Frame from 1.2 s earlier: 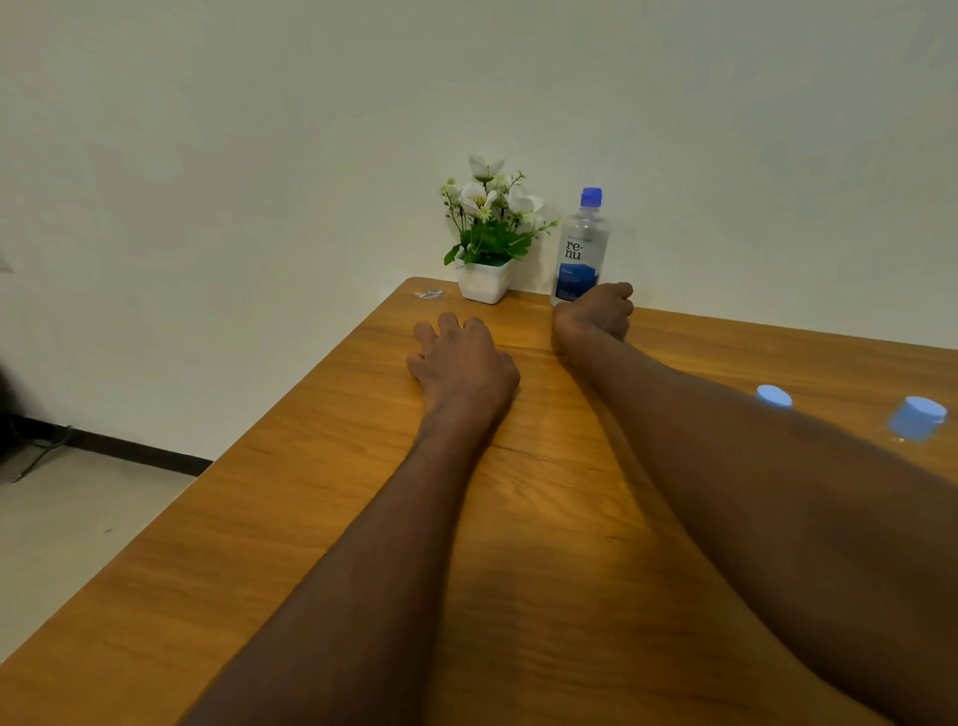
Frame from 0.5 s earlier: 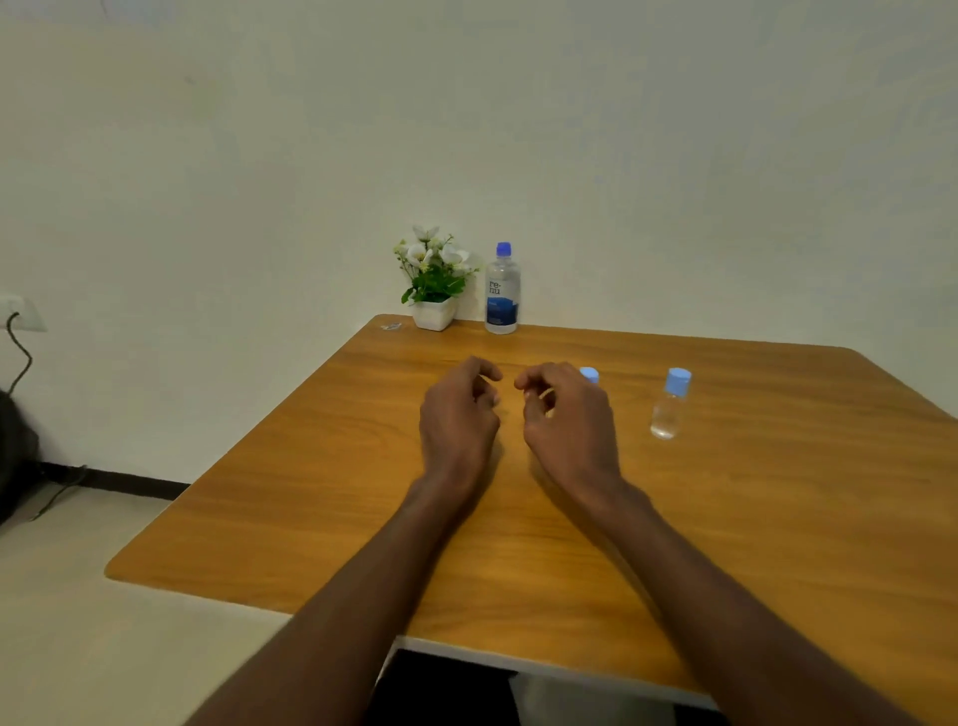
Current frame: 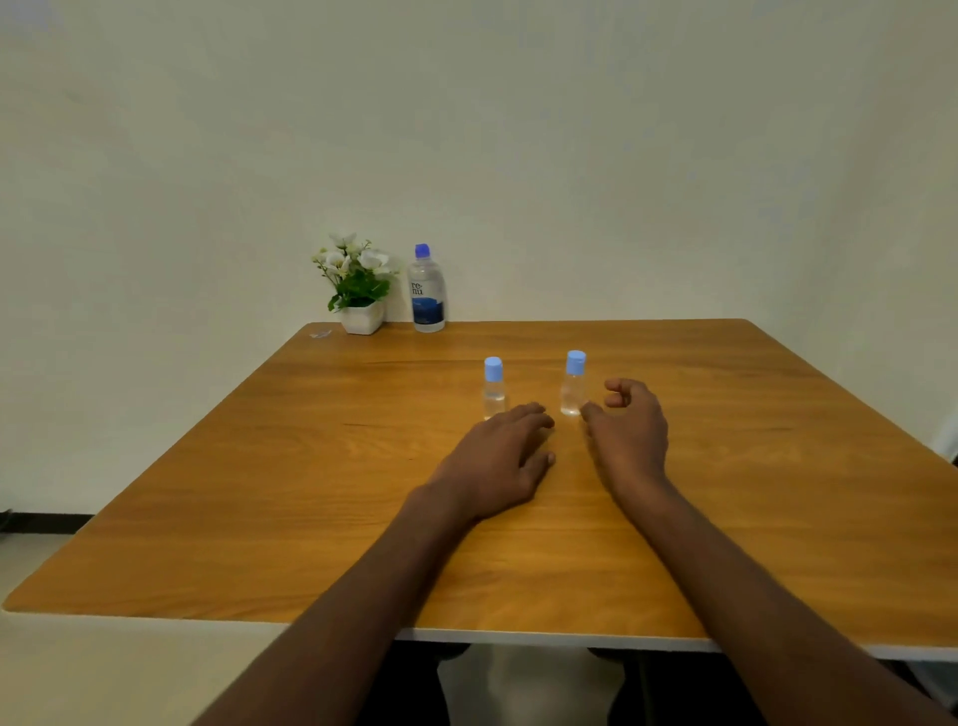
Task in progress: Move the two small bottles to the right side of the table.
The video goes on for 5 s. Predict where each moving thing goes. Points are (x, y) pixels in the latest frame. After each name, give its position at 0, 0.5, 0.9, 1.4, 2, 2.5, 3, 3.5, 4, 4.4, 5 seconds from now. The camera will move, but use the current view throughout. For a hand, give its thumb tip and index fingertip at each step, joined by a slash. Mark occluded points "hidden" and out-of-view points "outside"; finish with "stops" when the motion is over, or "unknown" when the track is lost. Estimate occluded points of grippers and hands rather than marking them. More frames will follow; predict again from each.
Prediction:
small clear bottle with light blue cap: (573, 383) (572, 382) (591, 377) (650, 359) (708, 330) (703, 312) (704, 306) stops
left hand: (552, 452)/(555, 416) (555, 450)/(554, 416) (559, 450)/(558, 418) (591, 398)/(591, 371) (640, 362)/(627, 358) (643, 357)/(621, 351) (643, 355)/(622, 355) (651, 347)/(620, 355) (650, 348)/(621, 355) (632, 354)/(619, 354) (517, 411)/(524, 423)
right hand: (588, 400)/(606, 379) (559, 396)/(582, 372) (576, 384)/(584, 385) (639, 360)/(635, 371) (693, 338)/(714, 331) (687, 330)/(712, 327) (699, 326)/(714, 326) (688, 323)/(707, 324) (696, 312)/(732, 310) (688, 340)/(690, 336) (565, 396)/(566, 385)

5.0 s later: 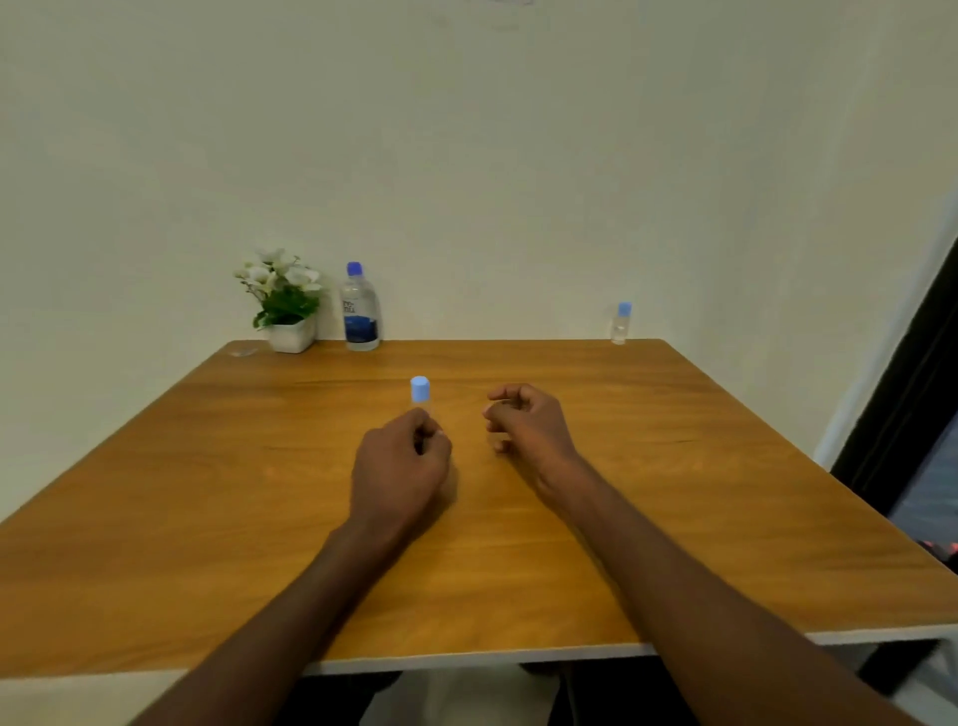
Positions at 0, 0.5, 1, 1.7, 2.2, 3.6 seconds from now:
small clear bottle with light blue cap: (421, 401) (419, 409) (418, 410) (535, 367) (611, 335) (607, 325)
left hand: (438, 431)/(444, 443) (370, 441)/(372, 426) (393, 450)/(401, 417) (490, 407)/(487, 389) (523, 371)/(510, 362) (524, 371)/(512, 358)
right hand: (488, 415)/(489, 404) (408, 429)/(430, 413) (409, 424)/(430, 402) (521, 375)/(528, 378) (607, 347)/(615, 346) (614, 341)/(620, 341)

